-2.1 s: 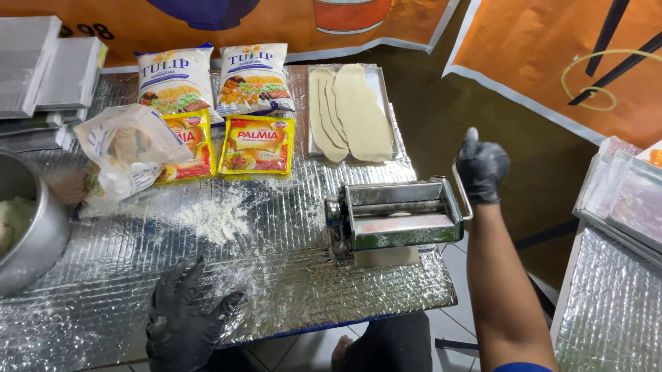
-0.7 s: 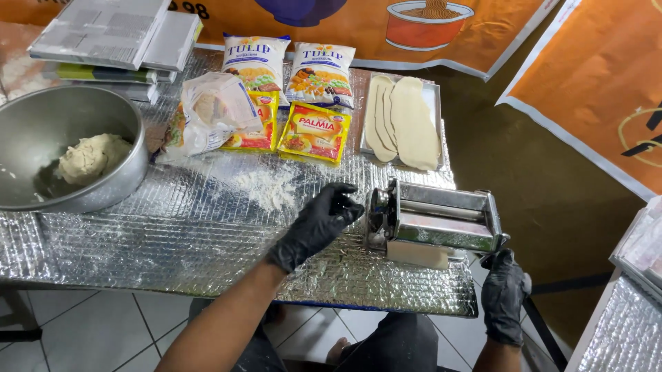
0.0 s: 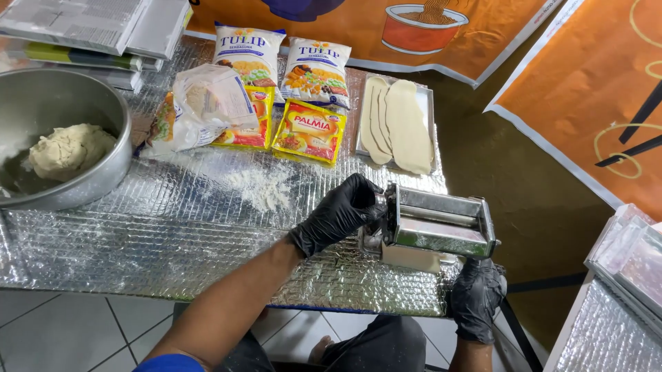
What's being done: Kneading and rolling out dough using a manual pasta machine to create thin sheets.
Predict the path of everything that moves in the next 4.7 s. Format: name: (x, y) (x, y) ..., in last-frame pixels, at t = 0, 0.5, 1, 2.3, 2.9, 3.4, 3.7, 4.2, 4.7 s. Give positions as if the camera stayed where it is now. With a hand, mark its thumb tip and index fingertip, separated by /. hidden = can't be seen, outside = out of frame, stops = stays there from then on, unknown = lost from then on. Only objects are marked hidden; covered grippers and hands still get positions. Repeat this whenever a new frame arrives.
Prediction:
flat dough sheet: (411, 258) (411, 258) (411, 258) (418, 261) (399, 295) (387, 298) (391, 297) (427, 308) (445, 257)
left hand: (382, 211)/(375, 199) (377, 217)/(379, 196) (378, 222)/(378, 198) (397, 260)/(400, 252) (399, 306)/(396, 279) (382, 272)/(377, 270) (392, 295)/(389, 274) (448, 312)/(456, 300) (499, 207)/(493, 197)
right hand: (479, 257)/(468, 257) (482, 258)/(469, 272) (482, 260)/(473, 269) (496, 274)/(505, 258) (421, 316)/(425, 296) (396, 297)/(399, 264) (391, 288)/(394, 279) (416, 319)/(425, 275) (418, 306)/(434, 278)

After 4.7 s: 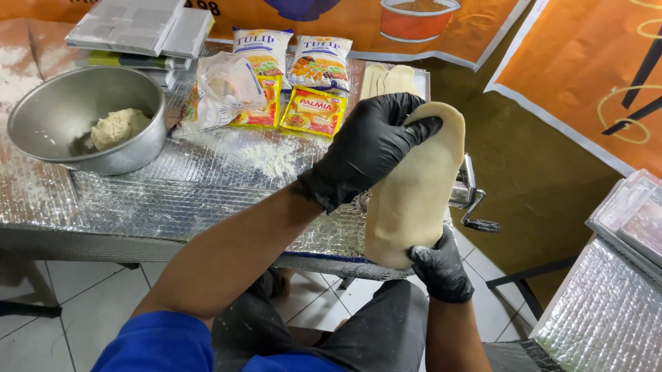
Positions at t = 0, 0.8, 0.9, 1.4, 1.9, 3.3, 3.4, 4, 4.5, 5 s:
flat dough sheet: (416, 188) (451, 125) (451, 128) (448, 134) (450, 130) (441, 154) (443, 156) (436, 162) (439, 169) (429, 171)
pasta machine crank handle: (477, 222) (477, 222) (477, 222) (477, 222) (476, 222) (506, 241) (520, 228) (476, 205) (524, 220) (477, 179)
left hand: (439, 120)/(437, 116) (471, 78)/(481, 70) (467, 84)/(476, 77) (462, 91)/(479, 82) (464, 94)/(477, 88) (450, 122)/(470, 111) (450, 124)/(471, 113) (459, 126)/(465, 118) (444, 135)/(460, 129) (435, 142)/(448, 135)
right hand: (395, 234)/(412, 213) (442, 171)/(447, 159) (442, 172)/(450, 164) (454, 177)/(459, 165) (486, 220)/(478, 241) (536, 243)/(520, 261) (576, 216)/(546, 245) (477, 176)/(478, 206) (600, 217)/(557, 228) (494, 143)/(489, 172)

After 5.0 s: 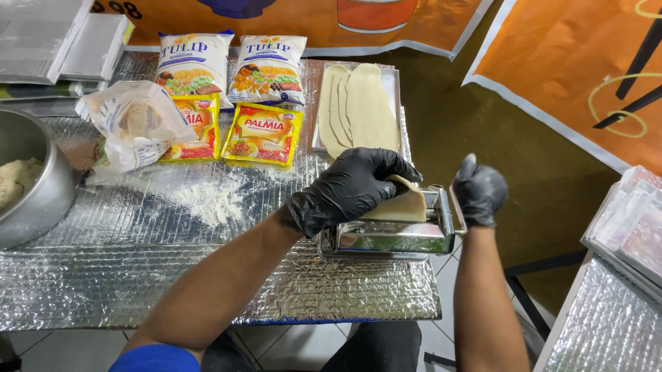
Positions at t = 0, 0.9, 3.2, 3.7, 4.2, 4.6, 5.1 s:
flat dough sheet: (401, 204) (395, 206) (376, 260) (376, 260) (376, 260) (376, 260) (383, 260)
pasta machine crank handle: (458, 202) (488, 177) (472, 226) (541, 240) (464, 226) (460, 250) (461, 258)
left hand: (400, 187)/(415, 178) (388, 188)/(387, 181) unknown
right hand: (475, 156)/(471, 188) (539, 123)/(520, 165) (466, 199)/(467, 224) (628, 232)/(611, 216) (458, 202)/(455, 233) (487, 247)/(471, 220) (483, 308)/(473, 287)

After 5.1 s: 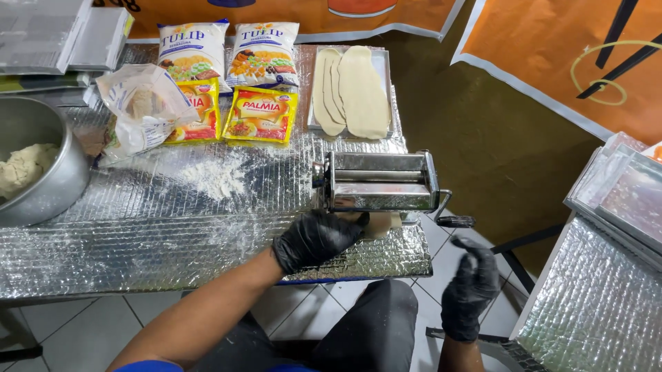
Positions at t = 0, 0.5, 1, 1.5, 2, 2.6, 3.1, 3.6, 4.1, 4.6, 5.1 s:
flat dough sheet: (376, 222) (373, 226) (413, 225) (292, 251) (244, 238) (213, 183) (243, 192) (245, 192) (222, 185) (232, 184) (220, 187)
left hand: (359, 224)/(365, 215) (368, 254)/(380, 237) (423, 217)/(429, 205) (257, 165)/(258, 173) (163, 196)/(170, 187) (226, 201)/(222, 171) (183, 181)/(167, 154) (176, 170)/(175, 167) (139, 187)/(141, 180) (210, 196)/(206, 168) (142, 208)/(114, 182)
right hand: (468, 255)/(458, 238) (384, 242)/(390, 233) (460, 273)/(443, 195) (311, 291)/(312, 280) (291, 259)/(292, 244) (224, 209)/(224, 178) (276, 179)/(279, 155) (286, 170)/(293, 164) (286, 190)/(276, 184) (206, 193)/(209, 163) (182, 229)/(212, 187)

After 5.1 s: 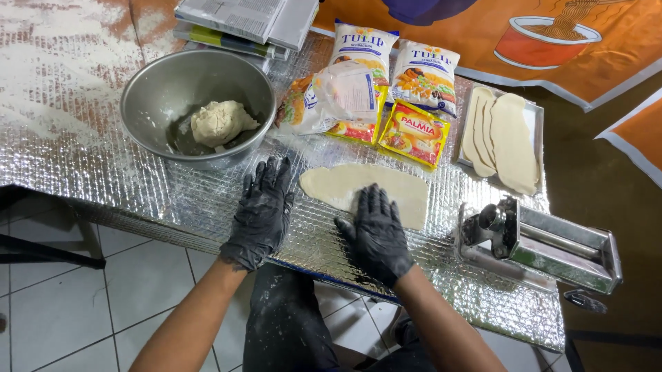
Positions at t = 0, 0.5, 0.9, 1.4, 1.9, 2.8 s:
left hand: (297, 189)/(289, 159) (288, 174)/(280, 162) (277, 188)/(282, 162) (283, 183)/(282, 161) (379, 193)/(393, 167) (413, 218)/(414, 211)
right hand: (333, 222)/(363, 191) (361, 178)/(388, 155) (312, 198)/(345, 169) (378, 193)/(404, 171) (414, 225)/(433, 200) (443, 261)/(462, 238)

